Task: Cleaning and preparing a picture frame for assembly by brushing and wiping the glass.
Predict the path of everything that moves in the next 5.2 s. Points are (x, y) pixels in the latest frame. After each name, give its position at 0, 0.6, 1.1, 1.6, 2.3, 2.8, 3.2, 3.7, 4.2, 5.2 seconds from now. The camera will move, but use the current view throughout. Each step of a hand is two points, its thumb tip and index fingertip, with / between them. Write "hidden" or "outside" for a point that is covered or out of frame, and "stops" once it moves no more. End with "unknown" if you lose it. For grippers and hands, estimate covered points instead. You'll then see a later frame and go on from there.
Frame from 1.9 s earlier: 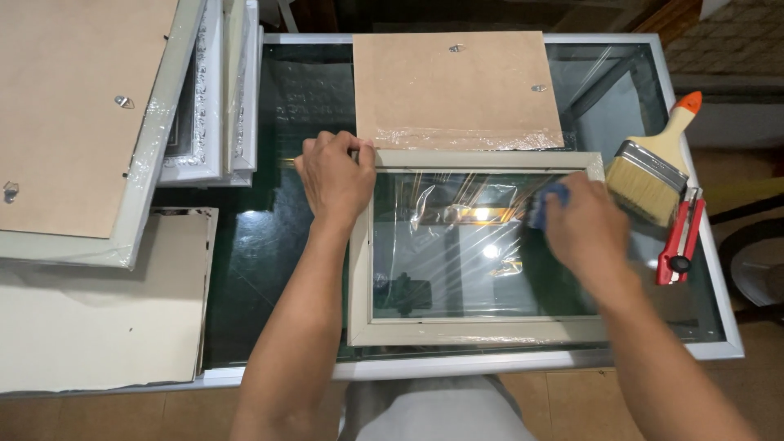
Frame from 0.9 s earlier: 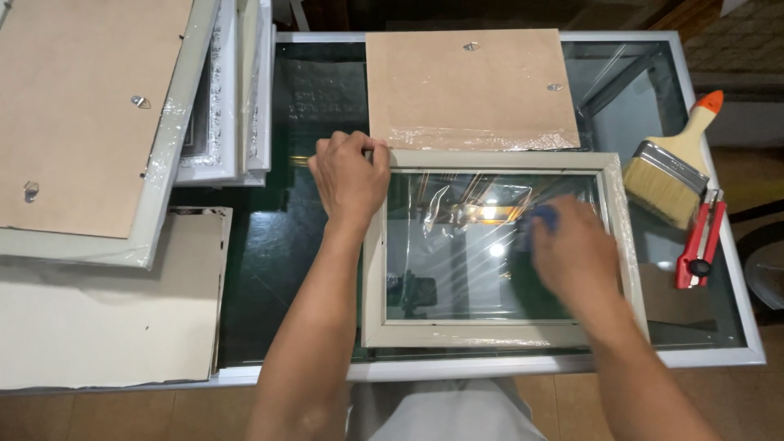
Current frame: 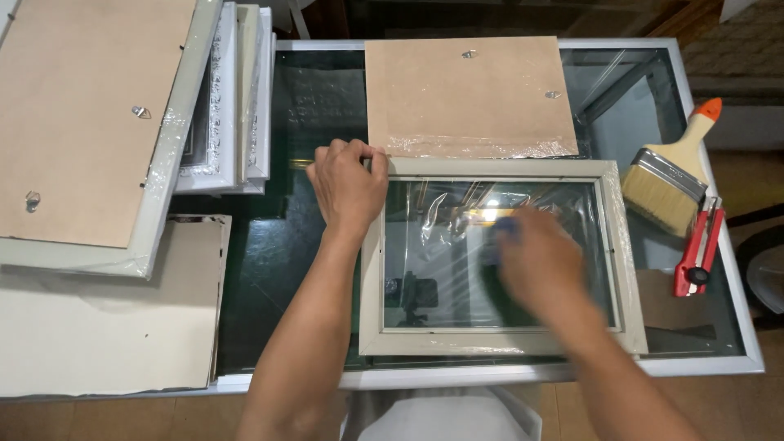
blue cleaning cloth: (500, 236) (544, 231) (403, 247) (484, 240) (512, 244) (556, 259) (437, 259) (392, 187) (389, 301) (585, 198)
right hand: (505, 237)/(513, 225) (547, 229)/(560, 216) (412, 249)/(412, 230) (486, 245)/(491, 235) (513, 247)/(523, 229) (562, 258)/(564, 247) (440, 267)/(441, 248) (398, 196)/(403, 186) (399, 313)/(399, 291) (592, 191)/(601, 185)

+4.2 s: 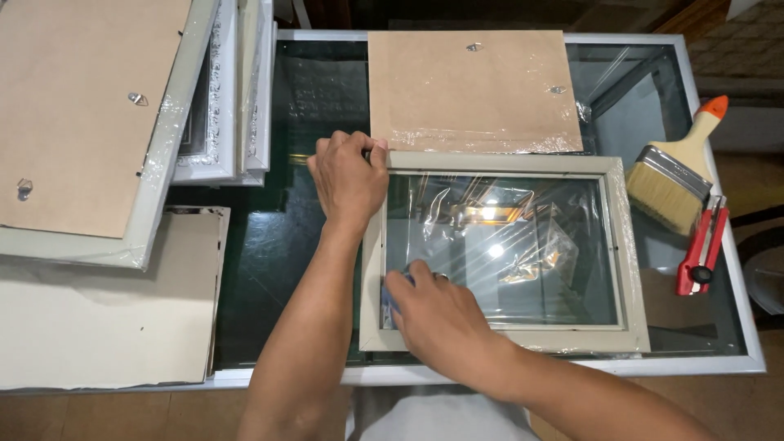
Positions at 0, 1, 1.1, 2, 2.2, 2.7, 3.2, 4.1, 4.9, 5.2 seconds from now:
blue cleaning cloth: (391, 298) (590, 195) (590, 193) (397, 274) (453, 263) (464, 238) (579, 215) (572, 203) (556, 197) (572, 197)
right hand: (401, 310)/(401, 288) (597, 189)/(606, 182) (597, 185)/(606, 179) (405, 275)/(405, 259) (469, 267)/(456, 249) (469, 245)/(470, 225) (593, 210)/(600, 198) (584, 189)/(594, 188) (570, 195)/(570, 179) (580, 194)/(580, 179)

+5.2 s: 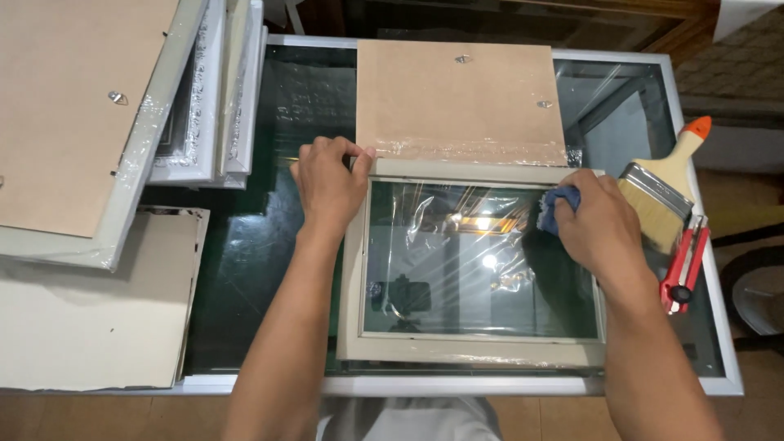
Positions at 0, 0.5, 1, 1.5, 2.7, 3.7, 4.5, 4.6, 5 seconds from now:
blue cleaning cloth: (555, 207) (475, 288) (532, 207) (506, 218) (423, 299) (523, 207) (545, 201) (514, 206) (468, 238)
left hand: (368, 153)/(361, 163) (364, 155)/(360, 164) (374, 155)/(363, 160) (375, 158)/(363, 162) (377, 161)/(363, 156) stops
right hand: (563, 204)/(564, 189) (484, 302)/(476, 286) (536, 210)/(558, 187) (531, 229)/(519, 194) (466, 316)/(428, 292) (546, 224)/(536, 195) (555, 219)/(546, 189) (532, 229)/(523, 188) (494, 258)/(462, 224)

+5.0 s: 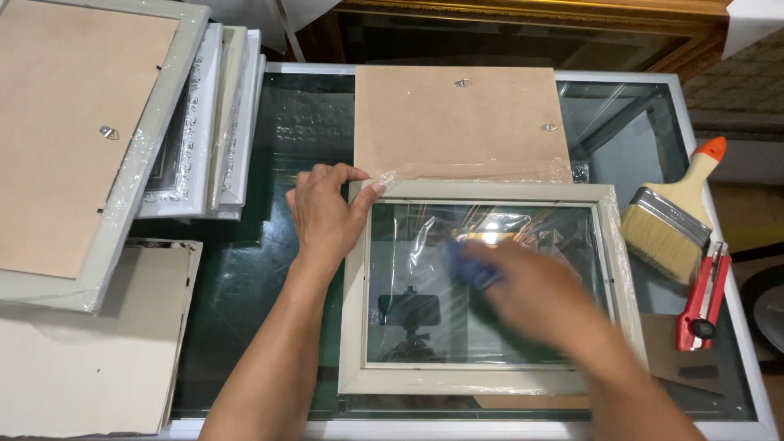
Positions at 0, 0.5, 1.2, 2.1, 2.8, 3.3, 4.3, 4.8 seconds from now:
blue cleaning cloth: (469, 265) (441, 335) (417, 313) (393, 221) (541, 231) (416, 224) (444, 277) (535, 273)
left hand: (376, 189)/(365, 183) (374, 187)/(360, 180) (375, 185)/(361, 180) (361, 179)/(362, 182) (360, 177)/(359, 180) (362, 177)/(360, 180) (356, 175)/(354, 180) (354, 175)/(354, 180)
right hand: (497, 286)/(463, 249) (482, 386)/(449, 333) (443, 330)/(418, 291) (425, 236)/(400, 209) (549, 264)/(552, 223) (435, 248)/(423, 213) (460, 314)/(449, 265) (535, 303)/(553, 261)

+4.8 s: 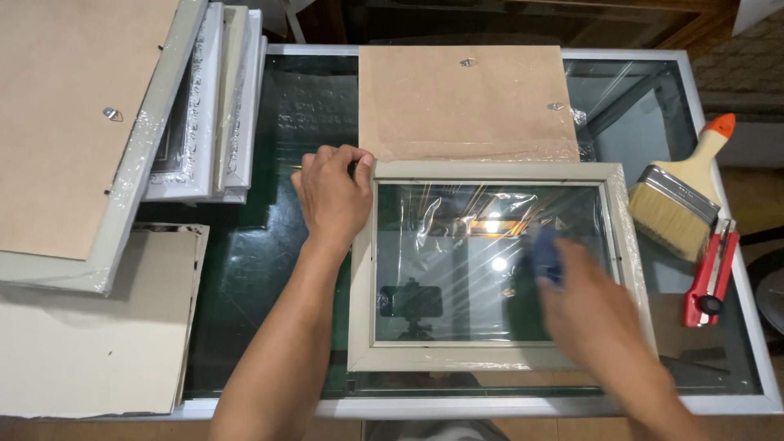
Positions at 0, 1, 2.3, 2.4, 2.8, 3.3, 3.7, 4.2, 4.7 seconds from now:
blue cleaning cloth: (545, 256) (484, 213) (519, 246) (546, 247) (470, 213) (522, 213) (465, 251) (391, 251) (395, 207)
right hand: (545, 285)/(563, 243) (493, 243)/(486, 211) (510, 262)/(532, 222) (535, 258)/(557, 226) (470, 223)/(482, 201) (529, 219)/(531, 190) (468, 276)/(469, 247) (421, 257)/(378, 231) (418, 221)/(399, 190)

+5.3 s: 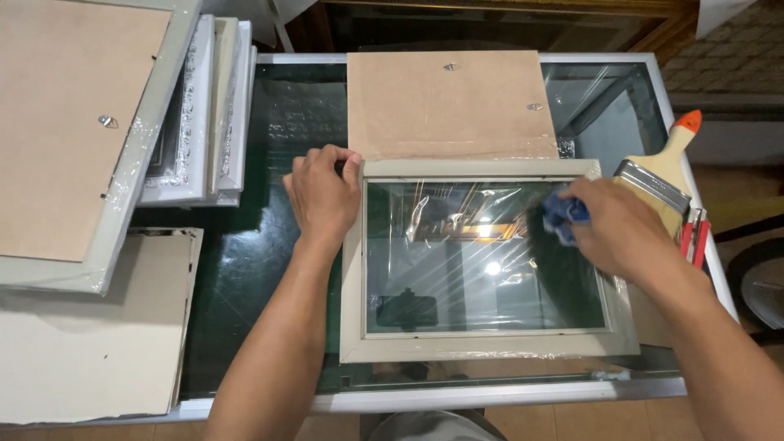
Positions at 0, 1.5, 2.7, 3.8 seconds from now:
blue cleaning cloth: (564, 216) (476, 279) (397, 222) (466, 206)
right hand: (577, 225)/(564, 202) (494, 301)/(468, 269) (400, 237)/(403, 211) (487, 217)/(481, 185)

